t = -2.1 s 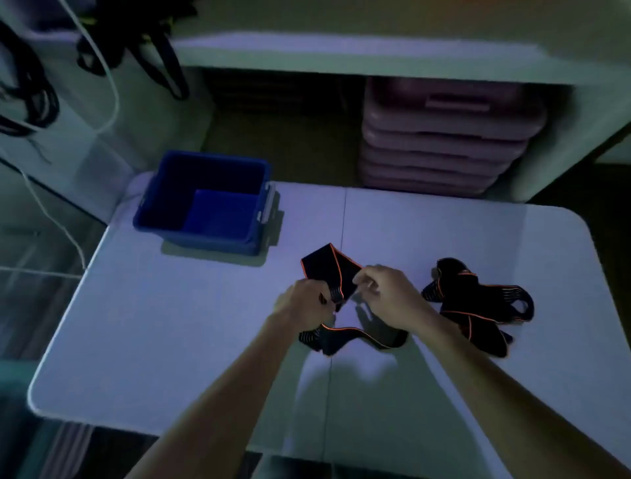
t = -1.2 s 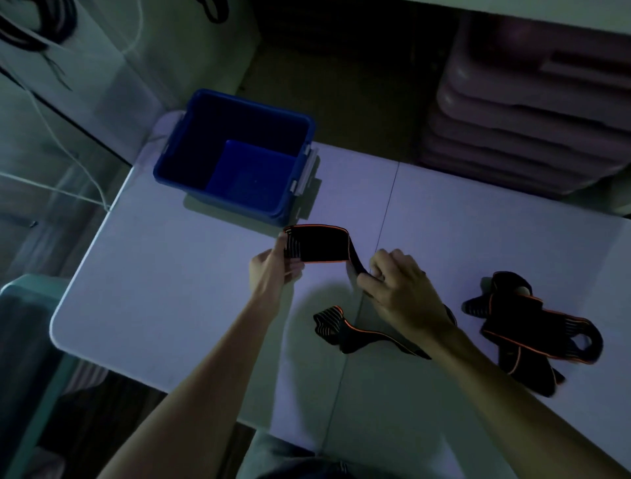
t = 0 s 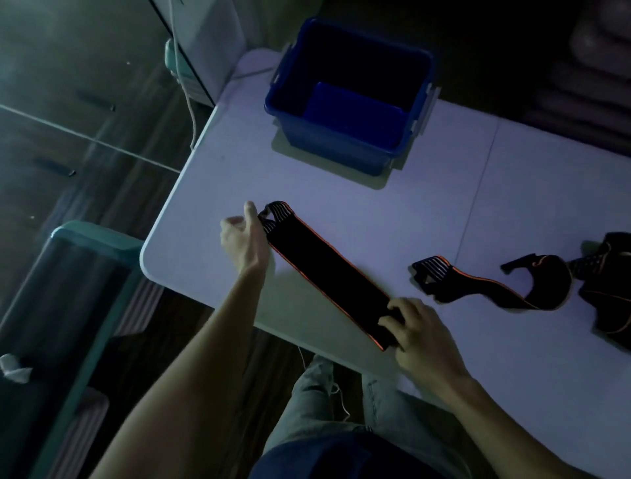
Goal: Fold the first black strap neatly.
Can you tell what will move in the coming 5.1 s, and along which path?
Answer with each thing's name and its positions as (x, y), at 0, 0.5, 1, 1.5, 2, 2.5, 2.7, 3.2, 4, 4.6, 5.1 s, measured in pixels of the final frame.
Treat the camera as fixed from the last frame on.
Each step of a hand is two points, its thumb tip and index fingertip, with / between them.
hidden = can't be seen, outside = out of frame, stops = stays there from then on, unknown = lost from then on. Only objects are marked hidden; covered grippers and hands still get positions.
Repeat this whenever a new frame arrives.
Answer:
black strap with orange trim: (330, 278) (337, 258) (363, 272) (363, 272) (363, 272) (363, 272) (363, 272) (363, 272) (363, 272) (335, 254) (332, 249)
black strap with orange trim: (496, 289) (496, 289) (492, 289) (506, 317) (502, 324) (468, 314) (429, 260) (346, 265) (340, 261) stops
left hand: (250, 205)/(249, 222) (305, 232)/(283, 202) (388, 279)/(390, 266) (472, 293)/(444, 283) (464, 322)/(442, 294) (405, 274)/(393, 267) (340, 242)/(337, 237) (297, 200)/(296, 196) (288, 206)/(285, 209) (294, 195)/(294, 204) (281, 188)/(280, 189)
right hand: (405, 347)/(386, 325) (390, 336)/(377, 310) (492, 317)/(498, 282) (523, 334)/(528, 318) (527, 352)/(550, 313) (558, 317)/(558, 313) (525, 299)/(511, 293) (397, 326)/(404, 319) (328, 217)/(330, 204) (314, 183)/(321, 187) (303, 176)/(307, 177)

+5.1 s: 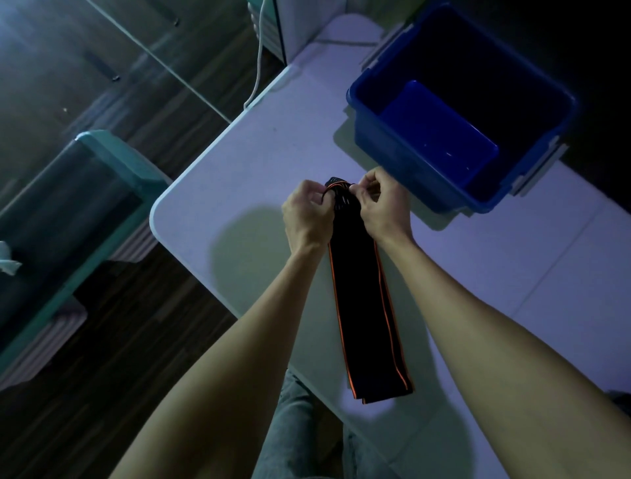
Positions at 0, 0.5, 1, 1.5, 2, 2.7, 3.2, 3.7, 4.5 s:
black strap with orange trim: (366, 294) (365, 303) (373, 319) (387, 337) (398, 367) (382, 337) (375, 313) (375, 322) (373, 316)
left hand: (329, 192)/(327, 192) (332, 249)/(327, 251) (338, 290)/(338, 297) (353, 333)/(356, 355) (365, 371)/(370, 397) (347, 284)/(322, 270) (335, 252)/(314, 234) (386, 411)/(379, 378) (381, 374)/(367, 353)
right hand: (357, 187)/(361, 190) (392, 238)/(387, 243) (406, 294)/(400, 302) (419, 336)/(413, 346) (422, 366)/(416, 373) (400, 284)/(397, 275) (387, 256)/(385, 237) (406, 406)/(393, 381) (394, 378)/(386, 352)

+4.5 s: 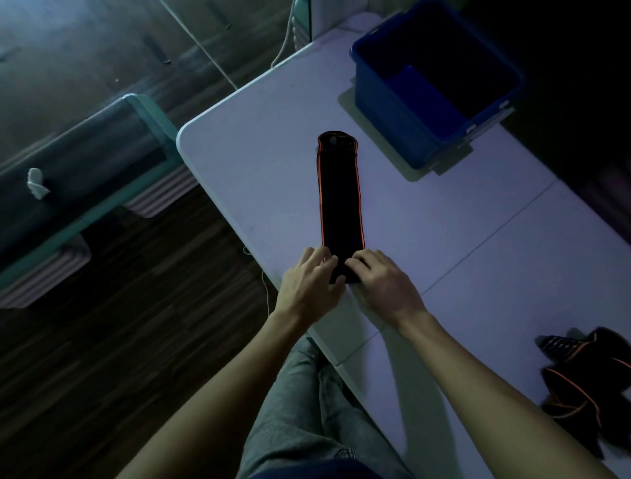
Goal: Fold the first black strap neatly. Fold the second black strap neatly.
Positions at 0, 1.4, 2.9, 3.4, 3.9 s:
black strap with orange trim: (341, 209) (337, 184) (344, 149) (341, 153) (341, 153)
black strap with orange trim: (341, 209) (337, 184) (344, 149) (341, 153) (341, 153)
left hand: (343, 277)/(334, 264) (329, 192)/(314, 193) (352, 158)/(345, 140) (581, 346)/(589, 328) (607, 331)/(593, 337)
right hand: (354, 287)/(351, 264) (355, 218)/(351, 189) (384, 182)/(388, 185) outside (599, 427)/outside

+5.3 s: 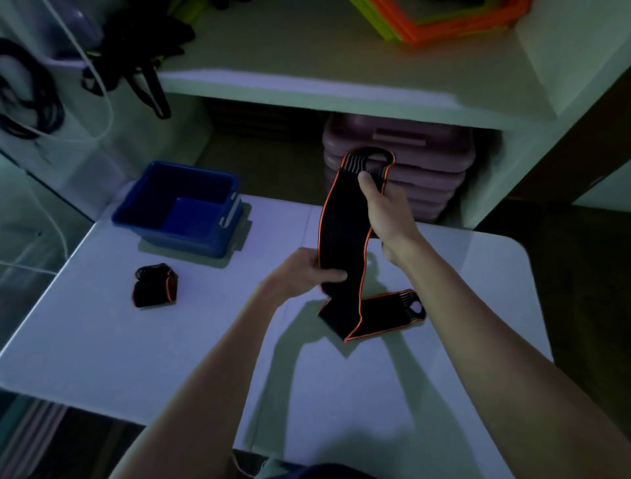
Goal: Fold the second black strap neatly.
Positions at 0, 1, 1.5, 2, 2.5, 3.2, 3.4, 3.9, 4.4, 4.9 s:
black strap with orange trim: (345, 237) (283, 311) (283, 306) (283, 306) (283, 306) (283, 306) (283, 306) (283, 306) (285, 320) (284, 319)
black strap with orange trim: (385, 311) (385, 311) (391, 311) (397, 310) (382, 284) (286, 280) (282, 299) (287, 318) stops
left hand: (343, 276)/(341, 272) (262, 345)/(260, 333) (362, 323)/(363, 303) (370, 288)/(372, 288) (377, 263)/(375, 261) (273, 328)/(275, 323) (270, 339)/(273, 336) (265, 296)/(259, 292) (271, 261)/(270, 266) (269, 255)/(263, 252)
right hand: (362, 173)/(355, 200) (288, 346)/(294, 327) (420, 308)/(443, 302) (414, 263)/(415, 256) (390, 263)/(395, 274) (294, 230)/(294, 240) (288, 254)/(289, 265) (292, 267)/(287, 269) (296, 266)/(293, 271) (293, 255)/(296, 257)

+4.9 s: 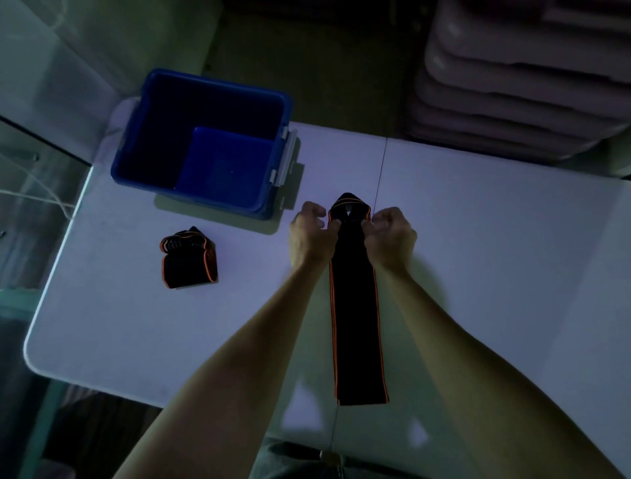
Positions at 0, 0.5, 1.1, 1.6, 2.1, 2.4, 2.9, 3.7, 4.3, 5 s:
black strap with orange trim: (356, 301) (356, 300) (354, 302) (353, 304) (354, 307) (354, 313) (353, 309) (353, 298) (352, 282) (344, 260)
black strap with orange trim: (356, 301) (356, 300) (355, 304) (353, 308) (354, 314) (354, 320) (353, 316) (354, 303) (352, 284) (345, 261)
left hand: (336, 219)/(325, 213) (331, 237)/(324, 239) (334, 286)/(329, 299) (326, 328)/(327, 337) (329, 362)/(326, 388) (332, 382)/(333, 382) (352, 394)/(352, 380) (357, 384)/(350, 357) (354, 338)/(342, 316) (338, 281)/(322, 279)
right hand: (369, 221)/(372, 222) (382, 236)/(380, 234) (385, 299)/(376, 297) (388, 323)/(375, 313) (397, 359)/(383, 352) (402, 391)/(383, 363) (377, 389)/(372, 370) (371, 386)/(368, 363) (368, 354)/(369, 323) (365, 307)/(360, 276)

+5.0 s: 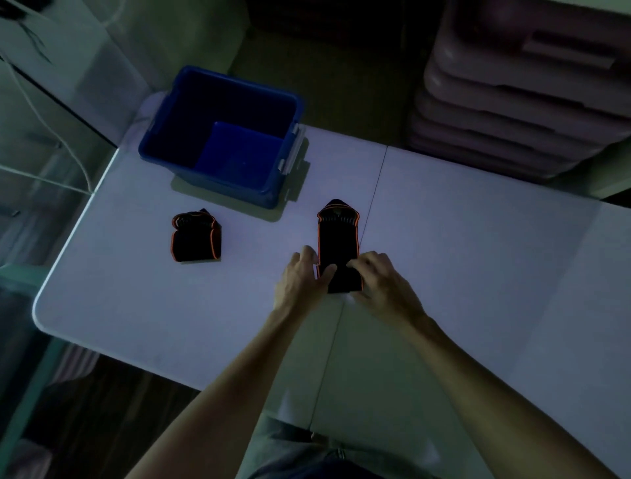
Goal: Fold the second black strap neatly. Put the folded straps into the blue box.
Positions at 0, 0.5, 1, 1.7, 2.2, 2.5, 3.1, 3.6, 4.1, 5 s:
black strap with orange trim: (196, 237) (196, 237) (196, 237) (196, 237) (196, 237) (196, 237) (190, 236) (193, 238) (199, 132) (226, 167)
black strap with orange trim: (196, 237) (196, 237) (196, 237) (196, 237) (196, 237) (196, 237) (190, 236) (193, 238) (199, 132) (226, 167)
black strap with orange trim: (339, 249) (346, 228) (336, 237) (212, 124) (239, 170) (246, 175) (209, 164) stops
black strap with orange trim: (339, 249) (346, 228) (336, 237) (212, 124) (239, 170) (246, 175) (209, 164) stops
left hand: (332, 266)/(317, 265) (335, 224)/(314, 230) (327, 239)/(326, 243) (222, 118)/(214, 117) (242, 162)/(237, 159) (250, 170)/(245, 161) (129, 196)/(124, 193) (177, 253)/(173, 256) (180, 121)/(178, 122) (204, 151)/(200, 144)
right hand: (355, 293)/(352, 265) (353, 235)/(372, 225) (342, 242)/(353, 230) (220, 120)/(247, 125) (258, 159)/(264, 152) (255, 160)/(265, 154) (180, 235)/(176, 204) (180, 246)/(194, 220) (192, 135)/(183, 129) (221, 149)/(221, 155)

